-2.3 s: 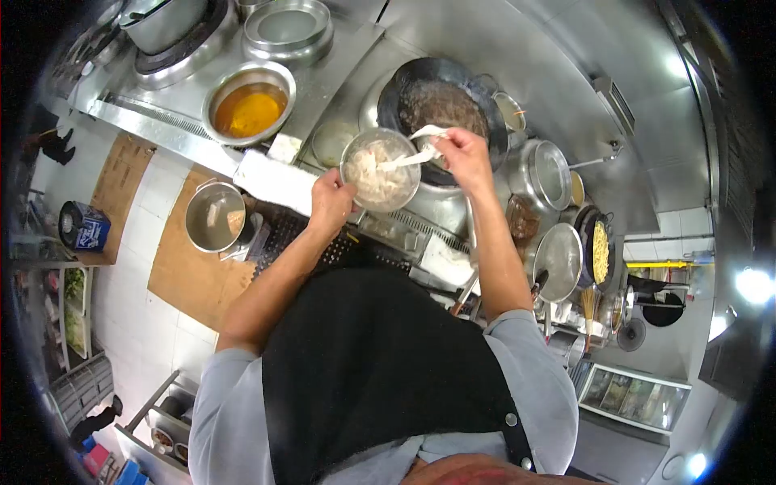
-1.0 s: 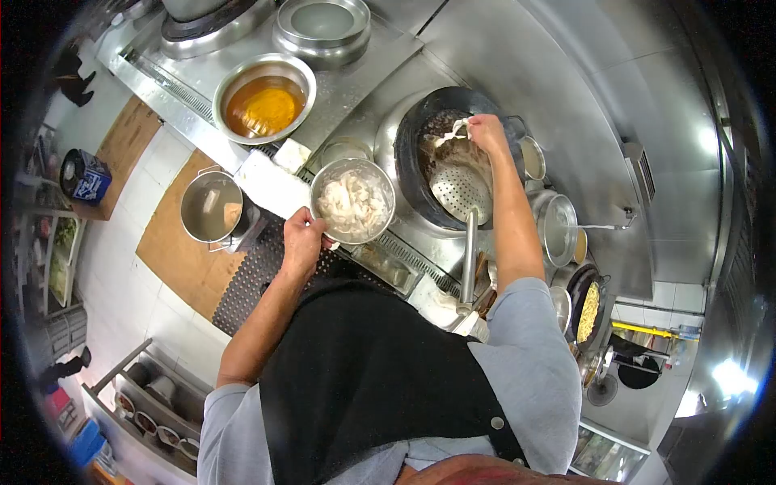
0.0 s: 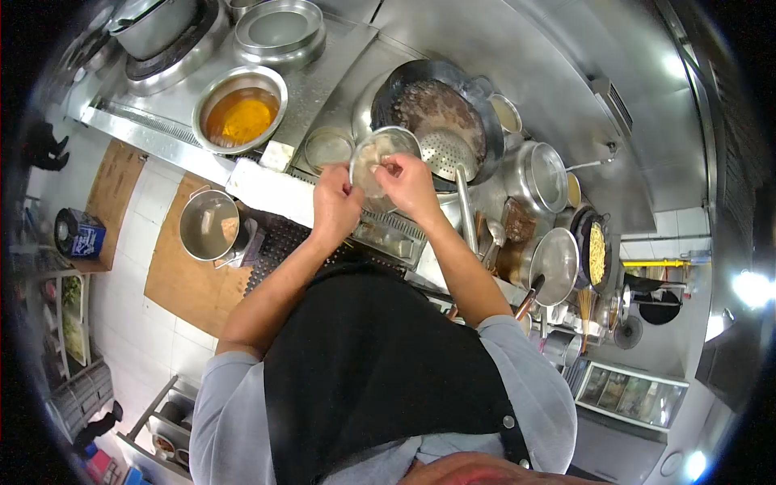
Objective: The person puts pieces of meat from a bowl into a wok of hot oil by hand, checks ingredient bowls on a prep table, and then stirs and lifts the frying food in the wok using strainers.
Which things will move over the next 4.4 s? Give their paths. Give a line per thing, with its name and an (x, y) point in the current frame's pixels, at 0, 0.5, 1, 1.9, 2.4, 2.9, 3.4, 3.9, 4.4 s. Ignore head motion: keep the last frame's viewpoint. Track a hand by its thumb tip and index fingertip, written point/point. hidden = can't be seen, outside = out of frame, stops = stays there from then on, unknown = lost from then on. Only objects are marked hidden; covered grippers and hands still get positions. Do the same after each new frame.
small steel bowl of battered meat: (382, 164) (350, 152) (346, 161) (355, 172) (357, 159) (364, 173) (347, 168) (373, 153) (369, 150)
battered meat strip: (377, 167) (439, 115) hidden hidden hidden hidden hidden hidden hidden
battered meat strip: hidden hidden hidden hidden hidden (432, 150) (442, 77) hidden hidden
left hand: (354, 182)/(350, 180) (331, 170)/(327, 174) (327, 183)/(325, 183) (334, 190)/(328, 196) (331, 176)/(328, 178) (339, 190)/(333, 194) (328, 188)/(326, 191) (347, 177)/(339, 181) (347, 169)/(339, 173)
right hand: (378, 166)/(385, 164) (445, 112)/(443, 113) (467, 95)/(467, 92) (447, 99)/(446, 99) (384, 123)/(384, 119) (431, 125)/(430, 125) (439, 77)/(440, 79) (373, 166)/(372, 162) (383, 132)/(383, 139)

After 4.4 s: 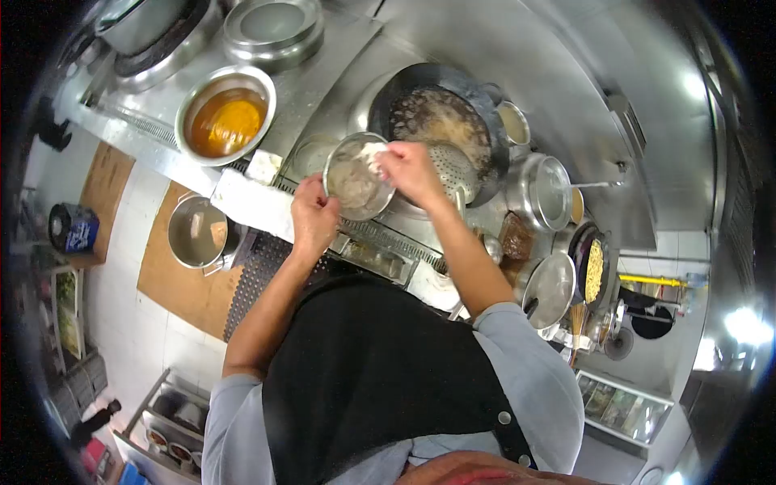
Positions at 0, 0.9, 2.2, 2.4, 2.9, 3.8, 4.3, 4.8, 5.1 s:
small steel bowl of battered meat: (359, 176) (335, 177) (363, 163) (349, 171) (363, 184) (349, 179) (370, 196) (340, 184) (341, 187)
battered meat strip: (373, 155) (432, 102) hidden hidden hidden hidden hidden hidden hidden
battered meat strip: hidden hidden hidden hidden hidden hidden (364, 192) (424, 115) hidden
left hand: (333, 198)/(324, 202) (315, 198)/(311, 201) (339, 183)/(337, 185) (328, 192)/(327, 191) (335, 207)/(325, 214) (327, 202)/(324, 204) (345, 211)/(340, 215) (319, 206)/(316, 209) (321, 209)/(315, 215)
right hand: (375, 157)/(375, 164) (438, 102)/(441, 106) (428, 101)/(420, 95) (427, 108)/(418, 104) (360, 167)/(362, 161) (449, 106)/(448, 101) (370, 192)/(375, 189) (435, 110)/(432, 106) (445, 113)/(441, 106)

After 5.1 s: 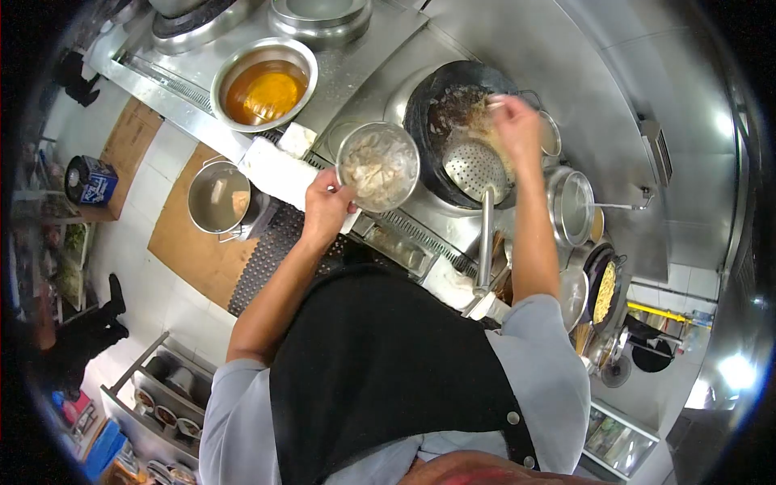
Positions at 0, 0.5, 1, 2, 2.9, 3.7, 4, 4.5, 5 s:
small steel bowl of battered meat: (377, 167) (400, 191) (372, 174) (393, 160) (383, 167) (362, 157) (365, 159) (387, 182) (367, 168)
battered meat strip: hidden (441, 182) (470, 114) hidden hidden hidden hidden hidden hidden
battered meat strip: hidden hidden hidden hidden hidden hidden hidden (397, 187) (464, 106)
left hand: (354, 186)/(347, 191) (369, 203)/(360, 209) (348, 192)/(346, 193) (363, 174)/(360, 177) (352, 188)/(343, 196) (340, 175)/(338, 179) (342, 180)/(337, 186) (359, 193)/(352, 197) (344, 187)/(341, 190)
right hand: (488, 110)/(485, 103) (448, 168)/(445, 161) (485, 103)/(480, 95) (446, 159)/(448, 158) (398, 185)/(399, 173) (475, 105)/(471, 94) (489, 87)/(488, 83) (418, 187)/(418, 182) (484, 105)/(482, 101)

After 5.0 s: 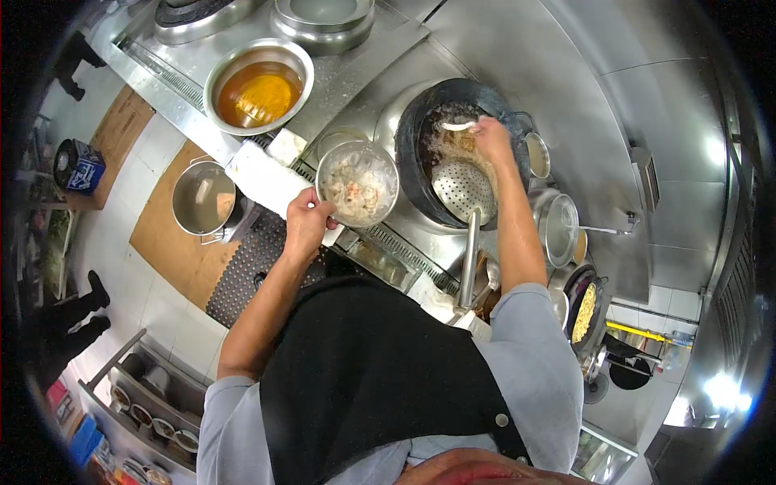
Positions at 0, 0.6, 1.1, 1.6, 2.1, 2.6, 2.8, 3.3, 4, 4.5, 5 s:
small steel bowl of battered meat: (356, 184) (394, 199) (353, 189) (366, 188) (391, 230) (360, 189) (358, 189) (378, 193) (349, 189) (386, 182) (374, 178)
battered meat strip: hidden (370, 211) (497, 134) hidden hidden hidden hidden hidden hidden hidden hidden
left hand: (332, 201)/(329, 205) (357, 215)/(354, 216) (328, 208)/(326, 209) (338, 207)/(333, 209) (354, 234)/(355, 233) (334, 206)/(334, 205) (333, 207)/(333, 206) (341, 205)/(339, 205) (325, 206)/(322, 209) (346, 202)/(336, 207) (346, 199)/(339, 200)
right hand: (478, 126)/(477, 122) (379, 215)/(380, 207) (498, 137)/(499, 131) (471, 138)/(471, 134) (385, 244)/(382, 236) (479, 139)/(480, 129) (478, 120)/(480, 111) (378, 219)/(376, 212) (457, 142)/(450, 129) (383, 214)/(386, 209) (409, 206)/(408, 203)

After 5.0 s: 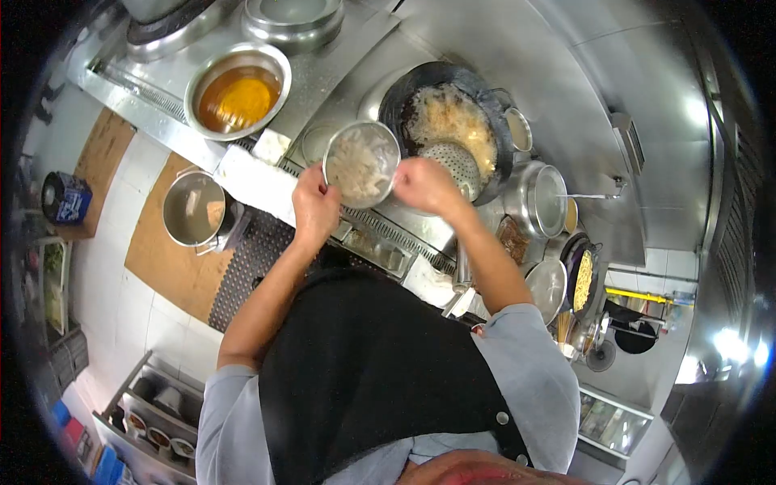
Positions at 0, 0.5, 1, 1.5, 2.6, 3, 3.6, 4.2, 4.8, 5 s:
small steel bowl of battered meat: (361, 164) (360, 145) (344, 164) (376, 175) (376, 159) (326, 176) (342, 186) (367, 192) (341, 165) (349, 164)
battered meat strip: hidden (408, 146) (443, 106) hidden hidden hidden hidden hidden hidden hidden
battered meat strip: hidden hidden hidden hidden (448, 122) (422, 126) (450, 140) hidden hidden hidden
left hand: (336, 188)/(330, 189) (334, 166)/(328, 172) (321, 183)/(323, 179) (341, 190)/(340, 183) (349, 170)/(345, 178) (305, 195)/(303, 200) (314, 205)/(308, 214) (331, 208)/(322, 212) (317, 184)/(318, 174) (324, 185)/(324, 180)
right hand: (398, 187)/(397, 185) (413, 149)/(410, 147) (440, 108)/(440, 109) (370, 182)/(369, 175) (460, 110)/(456, 105) (432, 110)/(429, 113) (443, 141)/(442, 136) (365, 191)/(367, 183) (435, 112)/(433, 109) (417, 123)/(413, 119)

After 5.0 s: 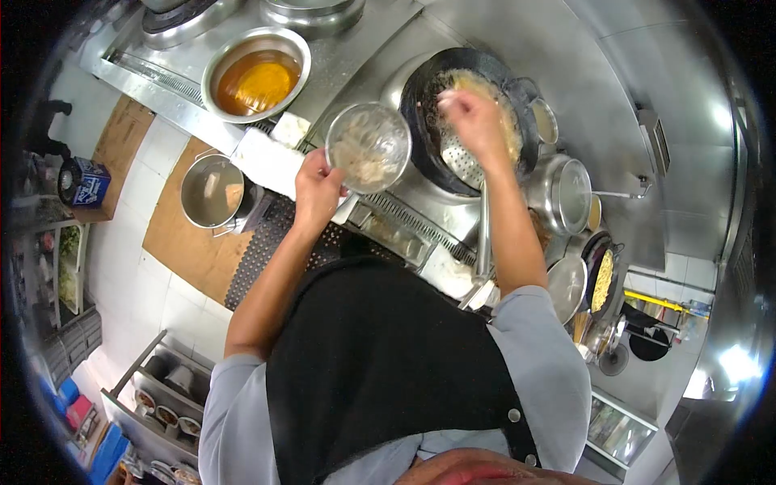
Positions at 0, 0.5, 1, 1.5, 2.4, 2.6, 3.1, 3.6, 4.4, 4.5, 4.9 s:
small steel bowl of battered meat: (367, 148) (377, 175) (363, 158) (398, 176) (369, 157) (364, 160) (366, 165) (362, 161) (361, 167) stops
battered meat strip: hidden (413, 174) (448, 92) hidden hidden hidden hidden hidden hidden hidden hidden
battered meat strip: hidden hidden hidden hidden (463, 107) (465, 98) (463, 88) (457, 92) (452, 86) (456, 87) (474, 86)
left hand: (341, 169)/(342, 164) (347, 186)/(349, 182) (340, 179)/(338, 180) (361, 185)/(350, 189) (343, 170)/(342, 174) (339, 174)/(334, 181) (339, 178)/(335, 183) (337, 176)/(331, 181) (334, 180)/(329, 185) stops
right hand: (439, 107)/(435, 103) (421, 164)/(419, 155) (463, 88)/(459, 77) (392, 193)/(395, 189) (470, 99)/(474, 96) (476, 95)/(480, 93) (473, 88)/(476, 89) (470, 87)/(472, 87) (470, 89)/(470, 92) (472, 85)/(472, 89) (486, 84)/(489, 87)

